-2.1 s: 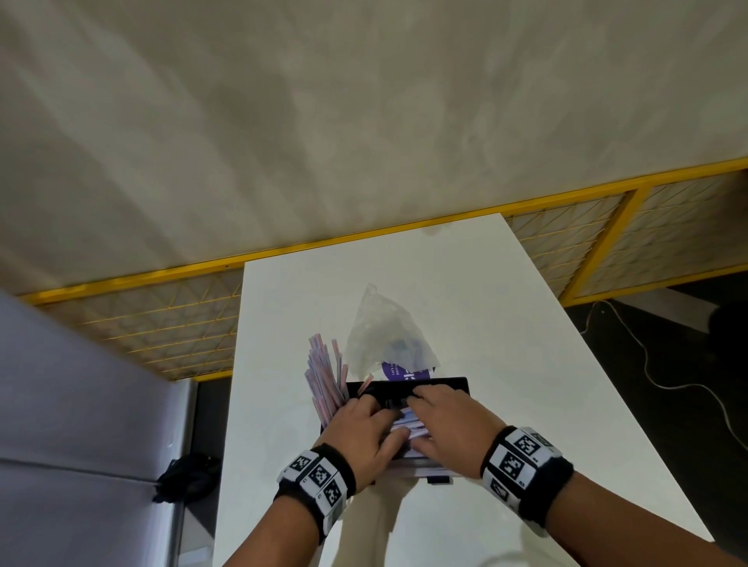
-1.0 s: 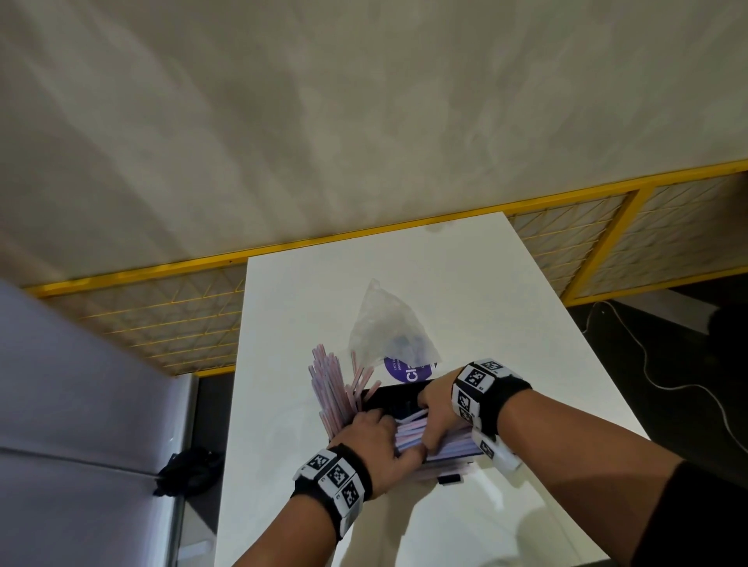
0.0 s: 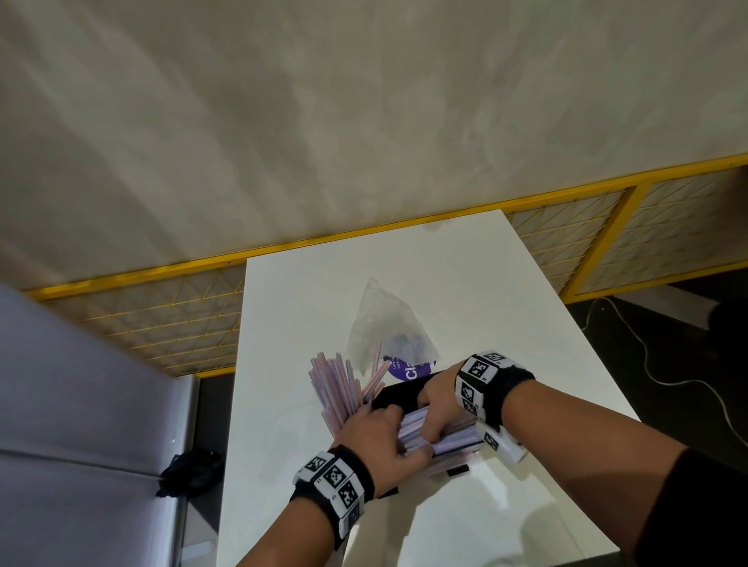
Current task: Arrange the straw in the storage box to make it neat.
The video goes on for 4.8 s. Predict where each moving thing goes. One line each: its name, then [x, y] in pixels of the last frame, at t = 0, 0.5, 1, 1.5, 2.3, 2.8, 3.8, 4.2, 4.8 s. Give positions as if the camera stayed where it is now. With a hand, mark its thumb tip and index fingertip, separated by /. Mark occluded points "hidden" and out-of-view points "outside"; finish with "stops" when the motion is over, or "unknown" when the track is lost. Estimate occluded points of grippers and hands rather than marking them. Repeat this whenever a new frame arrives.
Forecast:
black storage box: [414, 421] [411, 422] [414, 415] [406, 410] [402, 416] [403, 417] [403, 413] stops
bunch of pink and blue striped straws: [416, 429] [413, 427] [411, 426] [399, 415] [395, 425] [400, 417] stops
left hand: [430, 447]/[403, 430] [408, 427]/[400, 393] [408, 462]/[413, 448] [397, 448]/[405, 438] [380, 506]/[385, 505] [413, 467]/[406, 480] [421, 456]/[423, 454] [421, 471]/[423, 458] [377, 487]/[380, 491]
right hand: [429, 442]/[433, 423] [426, 421]/[427, 404] [431, 464]/[424, 422] [419, 456]/[405, 419] [423, 447]/[415, 420] [435, 451]/[433, 427] [442, 445]/[431, 446] [439, 447]/[428, 444] [435, 450]/[430, 442]

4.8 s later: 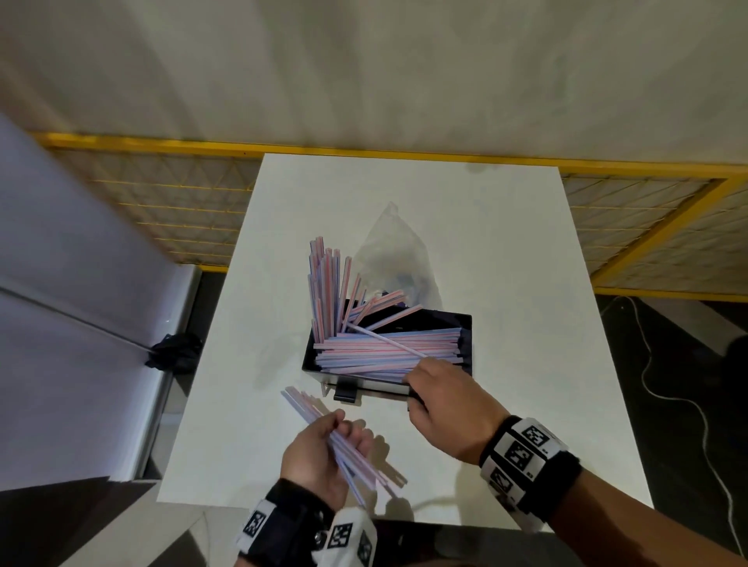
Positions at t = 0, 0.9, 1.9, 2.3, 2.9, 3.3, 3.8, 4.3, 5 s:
bunch of pink and blue striped straws: [387, 352] [377, 353] [379, 358] [379, 355] [380, 356] [382, 358] [381, 358] [399, 356] [402, 356]
left hand: [341, 414]/[343, 419] [322, 319]/[317, 313] [372, 367]/[372, 336] [375, 373]/[371, 331] [377, 371]/[369, 339] [378, 370]/[375, 340] [379, 368]/[373, 338] [381, 345]/[379, 330] [381, 329]/[399, 313]
right hand: [410, 396]/[407, 386] [421, 350]/[412, 332] [389, 358]/[375, 349] [393, 360]/[380, 349] [376, 396]/[389, 359] [391, 401]/[394, 364] [391, 404]/[390, 361] [419, 335]/[440, 324] [426, 321]/[410, 316]

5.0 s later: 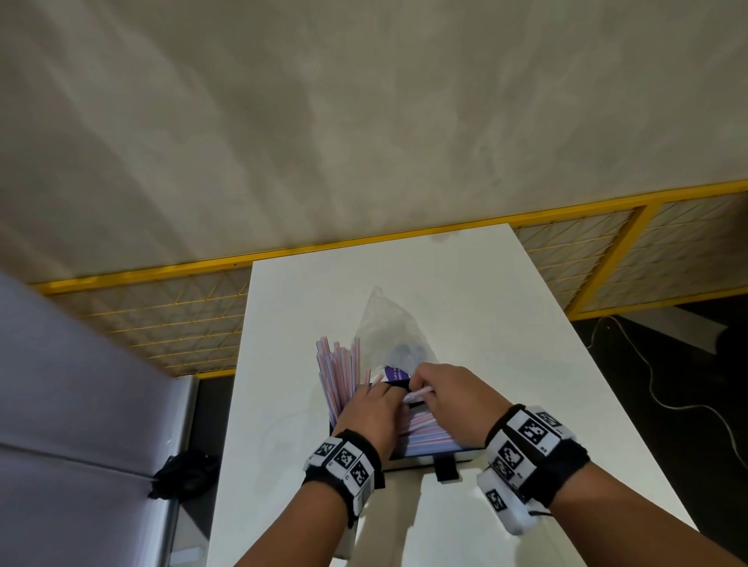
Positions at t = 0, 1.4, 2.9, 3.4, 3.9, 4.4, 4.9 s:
bunch of pink and blue striped straws: [418, 427] [403, 427] [390, 424] [388, 424] [387, 424] [389, 425] [395, 420]
left hand: [393, 405]/[406, 386] [365, 424]/[363, 415] [342, 417]/[329, 401] [331, 414]/[338, 416] [337, 405]/[324, 393] [342, 409]/[346, 412] [330, 379]/[336, 374]
right hand: [432, 390]/[417, 388] [443, 407]/[424, 400] [351, 410]/[346, 418] [340, 422]/[350, 431] [345, 406]/[356, 421] [349, 413]/[356, 432] [358, 445]/[367, 435]

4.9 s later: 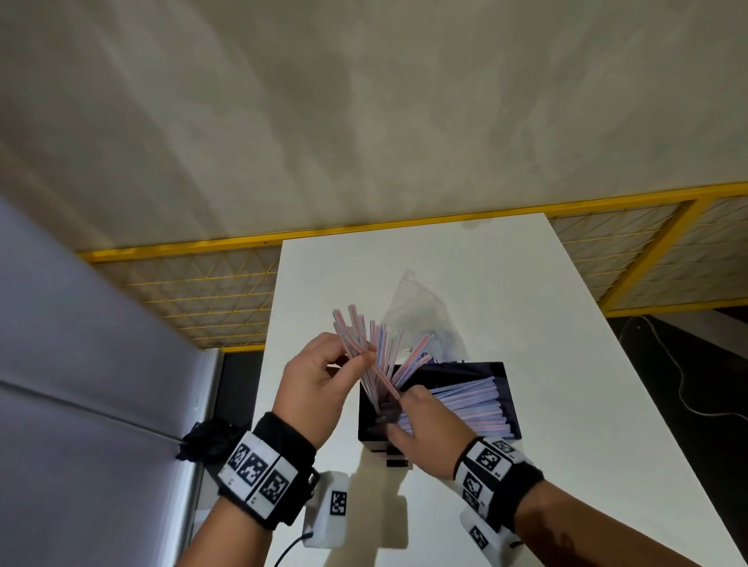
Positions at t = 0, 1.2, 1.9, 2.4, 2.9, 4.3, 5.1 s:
left hand: [368, 354]/[374, 350] [397, 403]/[386, 378] [431, 419]/[422, 396] [442, 422]/[418, 402] [425, 407]/[417, 393] [427, 430]/[419, 412] [403, 412]/[405, 395]
right hand: [388, 422]/[395, 414] [430, 431]/[434, 370] [443, 463]/[444, 414] [443, 460]/[438, 421] [432, 427]/[419, 388] [434, 443]/[430, 402] [436, 388]/[441, 375]

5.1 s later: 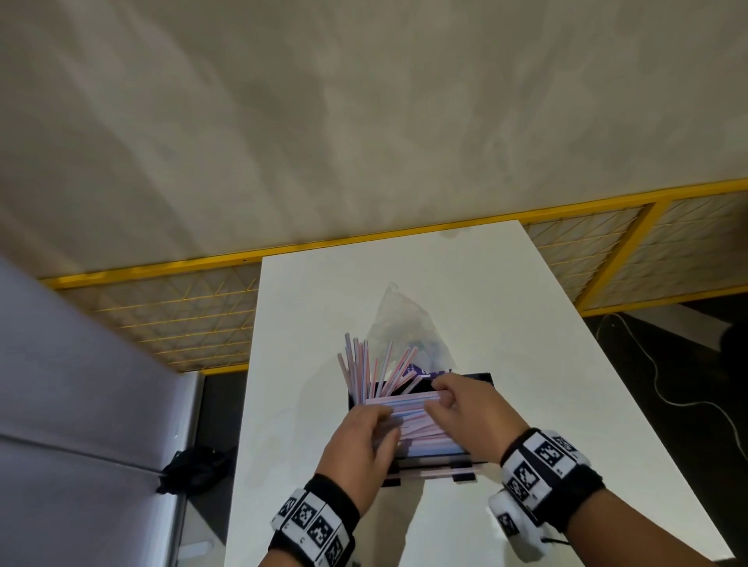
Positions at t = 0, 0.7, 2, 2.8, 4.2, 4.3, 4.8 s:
left hand: [395, 428]/[396, 411] [397, 387]/[390, 390] [374, 384]/[369, 381] [411, 430]/[408, 405] [418, 475]/[407, 491] [420, 476]/[417, 490] [416, 473]/[417, 469]
right hand: [426, 400]/[430, 387] [399, 371]/[402, 379] [437, 402]/[430, 389] [436, 425]/[432, 406] [468, 459]/[451, 459] [466, 455]/[450, 457] [450, 472]/[452, 473]

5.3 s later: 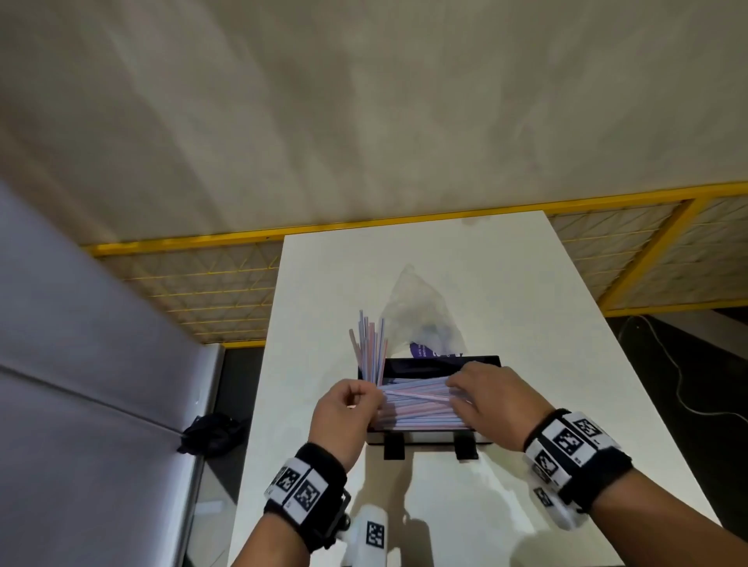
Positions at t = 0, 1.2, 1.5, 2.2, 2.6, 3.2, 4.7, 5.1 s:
bunch of pink and blue striped straws: [418, 404] [411, 399] [435, 395] [408, 383] [421, 399] [423, 399] [405, 404] [408, 400]
left hand: [375, 391]/[374, 393] [378, 366]/[382, 369] [379, 352]/[380, 351] [404, 347]/[408, 343] [389, 380]/[380, 367] [413, 392]/[402, 361] [369, 348]/[365, 339] [378, 346]/[375, 347]
right hand: [450, 394]/[448, 390] [377, 372]/[359, 362] [386, 438]/[388, 400] [411, 384]/[406, 364] [449, 390]/[449, 384] [444, 385]/[444, 376] [374, 339]/[369, 351] [379, 334]/[377, 345]

